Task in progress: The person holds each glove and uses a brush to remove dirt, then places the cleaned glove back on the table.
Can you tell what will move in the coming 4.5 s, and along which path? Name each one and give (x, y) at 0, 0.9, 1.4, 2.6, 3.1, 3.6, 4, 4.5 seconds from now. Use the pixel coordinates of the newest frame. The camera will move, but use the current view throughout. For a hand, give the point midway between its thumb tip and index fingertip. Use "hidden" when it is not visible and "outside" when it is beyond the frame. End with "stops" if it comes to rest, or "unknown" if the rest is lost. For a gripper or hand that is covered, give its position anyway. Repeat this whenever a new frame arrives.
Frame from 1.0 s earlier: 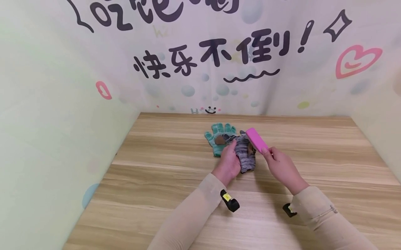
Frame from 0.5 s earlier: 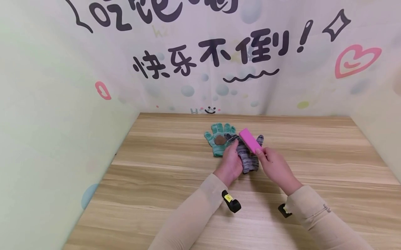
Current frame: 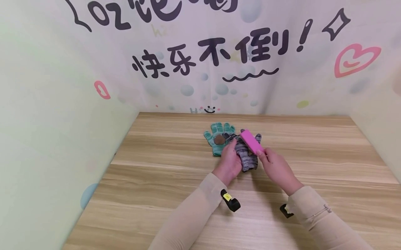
pink brush: (253, 143) (257, 143) (260, 143) (263, 141) (265, 143) (266, 141) (264, 141) (263, 142)
small brown dirt clump: hidden (251, 152) (253, 152) (258, 152) (261, 154) hidden hidden hidden
right hand: (257, 153) (262, 152) (264, 152) (268, 152) stops

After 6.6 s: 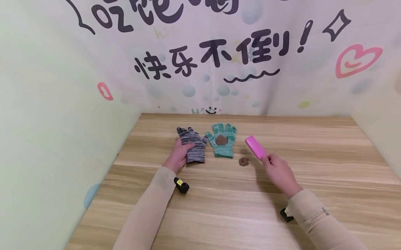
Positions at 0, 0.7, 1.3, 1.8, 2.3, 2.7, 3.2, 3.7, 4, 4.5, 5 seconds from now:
left hand: (192, 140) (183, 136) (184, 133) (191, 133) (200, 136) (208, 139) (212, 145) (211, 145) (212, 146) (210, 139) (212, 135)

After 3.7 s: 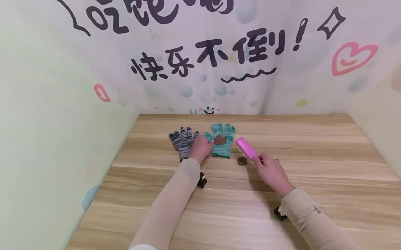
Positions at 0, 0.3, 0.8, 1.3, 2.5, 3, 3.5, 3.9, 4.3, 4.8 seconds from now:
teal knit glove: (221, 140) (221, 140) (219, 141) (217, 142) (222, 143) (230, 148) (238, 151) (242, 154) stops
pink brush: (247, 149) (247, 149) (248, 149) (247, 149) (247, 148) (246, 145) (244, 142) stops
flat brown dirt patch: (219, 140) (219, 140) (217, 138) (217, 138) (222, 138) (230, 142) (237, 146) hidden hidden hidden
left hand: (210, 145) (210, 145) (209, 139) (210, 135) (217, 134) (226, 138) (234, 141) (239, 144) (242, 145) (239, 143)
right hand: (254, 158) (254, 158) (255, 159) (254, 159) (253, 157) (251, 155) (249, 151) stops

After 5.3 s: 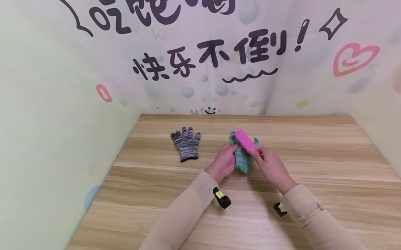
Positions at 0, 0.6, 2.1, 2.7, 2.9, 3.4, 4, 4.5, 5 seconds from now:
left hand: (239, 143) (236, 141) (238, 142) (239, 141) (237, 140) (237, 139) (235, 139) (232, 137) (232, 135)

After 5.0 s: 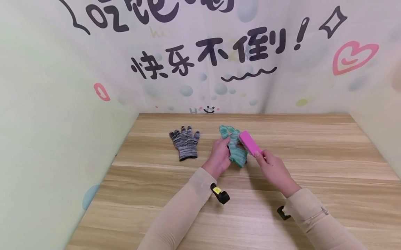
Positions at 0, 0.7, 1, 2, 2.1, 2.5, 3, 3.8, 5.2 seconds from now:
pink brush: (250, 144) (248, 136) (244, 134) (247, 140) (247, 140) (249, 141) (250, 141) (250, 142) (246, 141)
left hand: (231, 134) (239, 137) (241, 140) (235, 137) (235, 137) (234, 137) (233, 135) (235, 134) (237, 138)
right hand: (255, 155) (252, 148) (249, 146) (252, 152) (253, 152) (254, 153) (255, 154) (256, 154) (251, 153)

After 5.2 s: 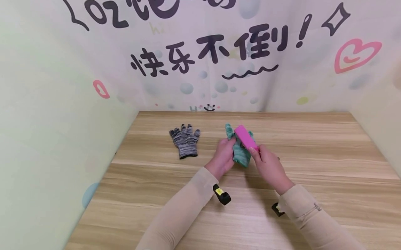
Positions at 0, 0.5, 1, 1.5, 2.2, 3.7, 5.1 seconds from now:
pink brush: (246, 139) (250, 140) (252, 140) (252, 139) (245, 136) (252, 139) (256, 138)
right hand: (251, 151) (255, 151) (256, 152) (257, 151) (250, 149) (257, 151) (260, 150)

